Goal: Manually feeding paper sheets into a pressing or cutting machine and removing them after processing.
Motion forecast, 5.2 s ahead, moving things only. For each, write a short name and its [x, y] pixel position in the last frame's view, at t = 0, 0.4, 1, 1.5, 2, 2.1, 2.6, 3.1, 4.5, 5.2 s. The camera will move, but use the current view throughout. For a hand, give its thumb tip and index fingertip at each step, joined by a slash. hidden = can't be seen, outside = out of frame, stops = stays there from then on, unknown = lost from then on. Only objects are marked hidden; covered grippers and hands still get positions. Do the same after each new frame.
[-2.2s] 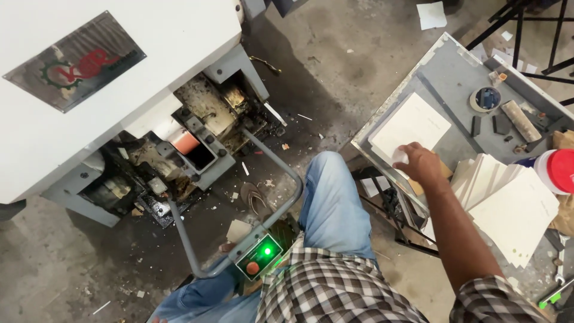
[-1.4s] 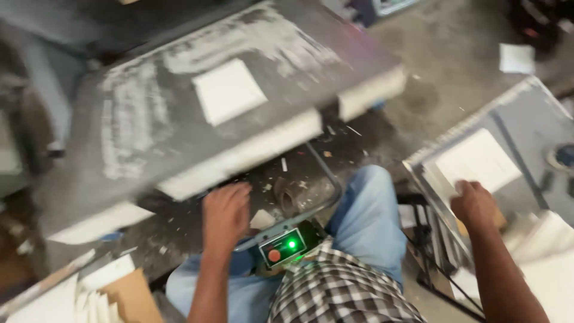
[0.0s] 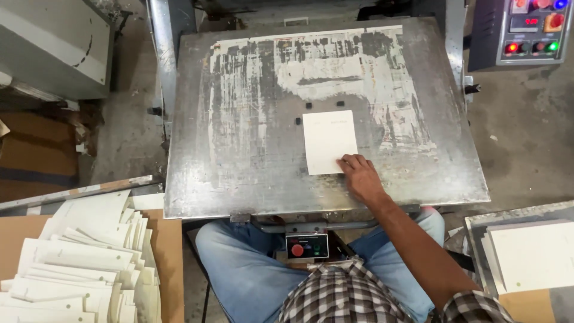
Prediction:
white paper sheet: [330, 142] [328, 141] [325, 134] [341, 169] [376, 157] [363, 162] [357, 164] [343, 172] [335, 164] [334, 164]
right hand: [350, 174]/[340, 161] [349, 173]/[338, 159] [354, 161]/[345, 149] [384, 180]/[374, 171] [395, 193]/[392, 182] [384, 197]/[379, 188] [378, 198]/[372, 189] [377, 185]/[371, 177] [358, 169]/[358, 161] [363, 172]/[359, 165]

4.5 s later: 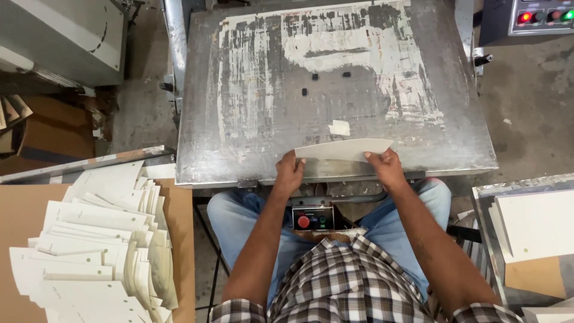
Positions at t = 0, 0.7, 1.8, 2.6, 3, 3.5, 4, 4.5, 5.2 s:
white paper sheet: [343, 150] [341, 150] [342, 125] [339, 118] [338, 118] [336, 120] [336, 123] [333, 60] hidden
left hand: [304, 160]/[301, 151] [303, 162]/[306, 159] [316, 224]/[321, 218] [329, 239]/[330, 231] [336, 247]/[337, 241] [335, 246]/[333, 243] [325, 252]/[327, 249] [320, 235]/[325, 228] [313, 222]/[314, 212]
right hand: [366, 155]/[367, 147] [371, 158]/[367, 151] [359, 152]/[349, 135] [354, 149]/[343, 134] [354, 150]/[343, 133] [334, 156]/[343, 132] [338, 140]/[348, 124] [341, 89]/[351, 71] [492, 221]/[530, 209]

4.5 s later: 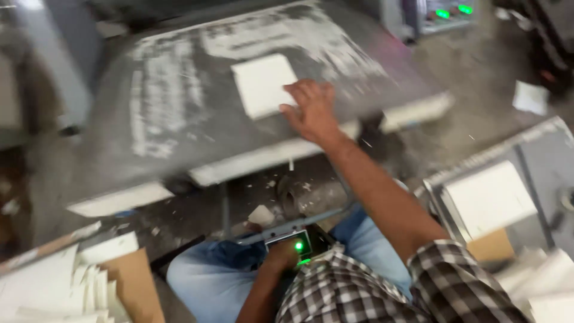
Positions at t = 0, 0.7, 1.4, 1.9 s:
white paper sheet: [267, 85] hidden hidden [278, 106]
white paper sheet: [491, 199] [491, 199] [505, 184] [508, 188]
left hand: [296, 255]/[300, 245] [286, 244]/[285, 233] [286, 239]/[289, 227] [302, 189]/[301, 182]
right hand: [283, 113]/[288, 93] [444, 202]/[470, 184] [458, 204]/[469, 192] [465, 209]/[470, 196]

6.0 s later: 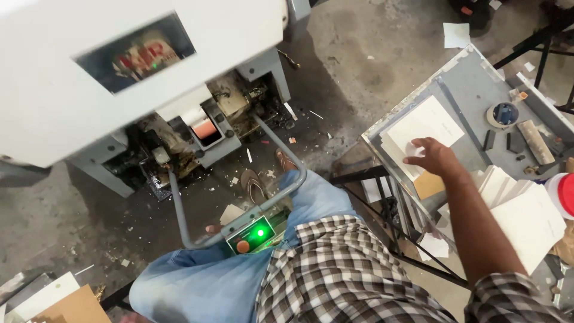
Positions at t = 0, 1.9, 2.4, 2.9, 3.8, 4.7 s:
white paper sheet: [424, 134] [221, 129] [226, 128] [226, 131] hidden hidden
white paper sheet: hidden [429, 146] [429, 146] [429, 146] [429, 146] [433, 135]
right hand: [403, 162]/[414, 143] [257, 147]/[239, 142] [260, 147]/[245, 143] [226, 149]/[228, 126] [398, 168]/[419, 145] [425, 163]/[421, 151]

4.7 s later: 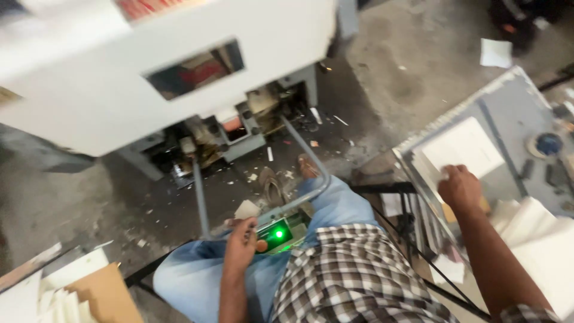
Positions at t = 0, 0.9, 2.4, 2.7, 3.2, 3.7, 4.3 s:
white paper sheet: [460, 154] [362, 99] [221, 145] [231, 147] hidden hidden hidden
left hand: [254, 230]/[254, 220] [246, 169]/[247, 158] unknown
right hand: [447, 182]/[444, 168] [390, 128]/[388, 118] [249, 166]/[250, 138] [241, 156]/[247, 129] [294, 150]/[294, 140] [424, 186]/[446, 164] [434, 184]/[443, 170]

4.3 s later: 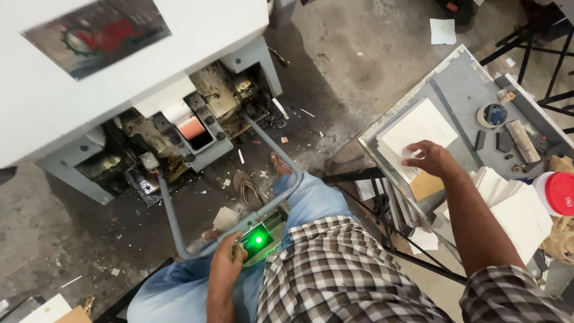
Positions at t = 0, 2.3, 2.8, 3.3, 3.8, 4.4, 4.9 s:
white paper sheet: [417, 135] [203, 143] [201, 148] [165, 90] hidden hidden hidden
white paper sheet: hidden [423, 147] [423, 147] [423, 147] [423, 147] [421, 138] [431, 137]
right hand: [403, 164]/[409, 149] [243, 158]/[226, 152] [220, 175]/[216, 146] [206, 144]/[206, 119] [386, 164]/[400, 141] [406, 167]/[411, 152] [417, 166]/[414, 152]

